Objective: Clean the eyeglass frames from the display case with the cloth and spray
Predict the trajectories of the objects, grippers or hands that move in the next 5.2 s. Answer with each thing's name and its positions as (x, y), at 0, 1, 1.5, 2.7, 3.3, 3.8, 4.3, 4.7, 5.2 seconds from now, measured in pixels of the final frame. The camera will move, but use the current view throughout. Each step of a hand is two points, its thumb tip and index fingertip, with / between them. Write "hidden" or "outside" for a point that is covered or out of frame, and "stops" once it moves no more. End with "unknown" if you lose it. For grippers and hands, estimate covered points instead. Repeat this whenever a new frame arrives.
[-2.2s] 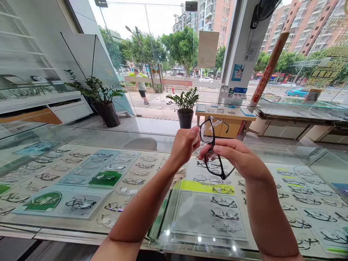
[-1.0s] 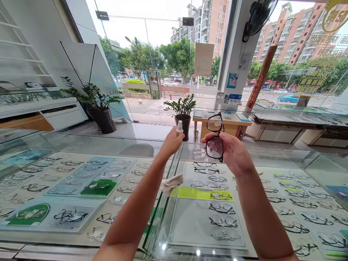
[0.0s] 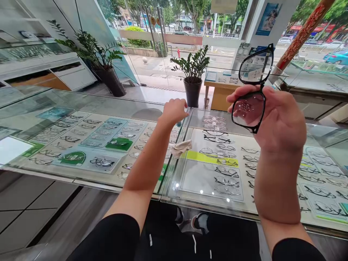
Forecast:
black full-rim eyeglasses: (253, 88) (224, 136) (221, 143) (217, 144) (215, 145) stops
beige cleaning cloth: (180, 148) (196, 141) (209, 150) (209, 152) (216, 147) (218, 147) (218, 148) (222, 148) (224, 145)
left hand: (193, 116)/(188, 109) (197, 122)/(200, 126) (213, 130)/(213, 134) (212, 133)/(213, 139) (216, 137)/(210, 141) (214, 135)/(212, 139) (213, 133)/(213, 139) (217, 144)/(214, 142) (216, 143)/(213, 141)
right hand: (264, 83)/(241, 93) (227, 136)/(213, 141) (225, 143)/(213, 148) (221, 143)/(211, 148) (216, 145)/(208, 150) (213, 146)/(207, 154) (212, 148)/(206, 158) (214, 148)/(208, 158) (217, 144)/(209, 154)

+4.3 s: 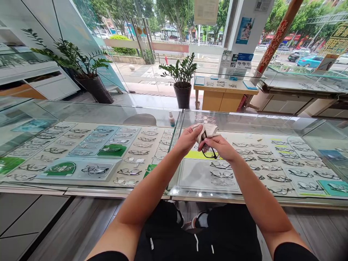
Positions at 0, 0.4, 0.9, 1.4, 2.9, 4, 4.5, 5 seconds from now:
black full-rim eyeglasses: (207, 141) (206, 140) (207, 138) (208, 137) (216, 128) stops
beige cleaning cloth: (207, 132) (208, 131) (209, 128) (207, 128) (210, 142) (207, 143) (211, 141) (209, 144)
left hand: (204, 126)/(204, 133) (207, 134)/(205, 134) (206, 133)/(204, 134) (207, 133)/(206, 132) (211, 134)/(210, 144) (211, 133)/(213, 136) (216, 141)/(217, 131) (210, 132)/(211, 137)
right hand: (203, 139)/(199, 150) (205, 138)/(201, 149) (208, 135)/(201, 146) (209, 133)/(203, 145) (219, 126)/(209, 128) (214, 129)/(203, 133) (217, 125)/(207, 129) (214, 129)/(206, 132)

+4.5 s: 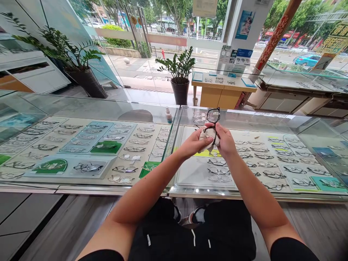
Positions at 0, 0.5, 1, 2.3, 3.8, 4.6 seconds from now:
left hand: (215, 139)/(215, 128) (209, 129)/(209, 134) (207, 127)/(206, 136) (208, 128)/(208, 136) (211, 132)/(210, 130) (208, 128)/(208, 136)
right hand: (216, 122)/(205, 126) (213, 126)/(204, 129) (211, 126)/(203, 127) (213, 126)/(206, 127) (210, 127)/(205, 129) (213, 125)/(207, 128)

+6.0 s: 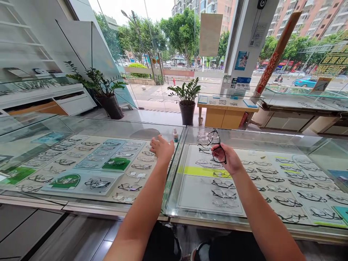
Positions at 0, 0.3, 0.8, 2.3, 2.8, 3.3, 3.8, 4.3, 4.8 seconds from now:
black full-rim eyeglasses: (216, 146) (214, 150) (213, 154) (202, 139) (205, 140) (206, 141) stops
left hand: (171, 138)/(163, 136) (193, 142)/(187, 129) (209, 155)/(205, 138) (200, 142)/(185, 134) (202, 143)/(188, 134) (204, 145)/(190, 133) (205, 146)/(191, 134) (206, 146)/(192, 135) (206, 146)/(194, 135)
right hand: (220, 143)/(214, 148) (217, 146)/(211, 153) (215, 152)/(211, 160) (210, 149)/(220, 136) (210, 148)/(220, 136) (222, 141)/(219, 140) stops

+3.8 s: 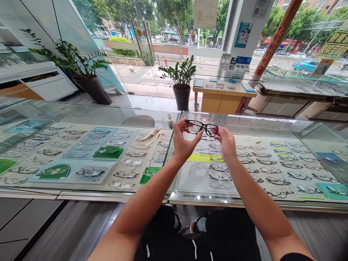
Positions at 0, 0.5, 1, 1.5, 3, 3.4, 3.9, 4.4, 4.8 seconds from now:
black full-rim eyeglasses: (202, 128) (204, 129) (208, 129) (214, 134) (212, 133) (210, 143) (209, 145) (206, 146) (206, 146)
left hand: (202, 132)/(186, 119) (203, 132)/(188, 120) (203, 132)/(189, 120) (205, 133)/(196, 121) (203, 133)/(199, 127) (201, 139)/(197, 132) (199, 143)/(198, 135) (196, 142)/(198, 136) (199, 148)/(201, 137)
right hand: (219, 127)/(215, 128) (217, 127)/(215, 129) (220, 127)/(216, 127) (222, 126)/(216, 129) (221, 124)/(221, 130) (227, 130)/(229, 133) (219, 141)/(221, 142) (220, 137)/(222, 137) (220, 138)/(221, 139)

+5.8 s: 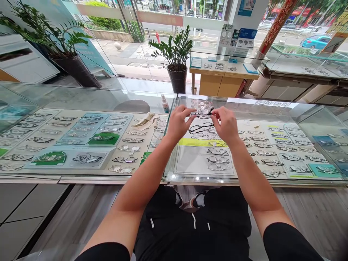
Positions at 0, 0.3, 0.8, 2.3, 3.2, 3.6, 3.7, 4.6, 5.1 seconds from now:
small spray bottle: (165, 104) (165, 104) (165, 104) (165, 104) (165, 104) (165, 104) (165, 104) (185, 109) (197, 111)
thin dark-framed eyeglasses: (202, 114) (202, 114) (204, 113) (204, 109) (207, 114) (210, 115) (210, 113) (213, 113) (210, 115)
left hand: (195, 115)/(197, 112) (198, 115)/(198, 116) (201, 116)/(199, 118) (200, 116)/(199, 118) (205, 118)/(205, 120) (171, 104)/(153, 89) (169, 103)/(145, 90) (181, 96)/(186, 109) (197, 103)/(198, 116)
right hand: (213, 115)/(212, 117) (211, 115)/(211, 114) (204, 120)/(207, 124) (209, 118)/(210, 103) (202, 120)/(201, 118) (207, 116)/(205, 117) (207, 117)/(205, 118) (210, 114)/(208, 115) (207, 115)/(205, 121)

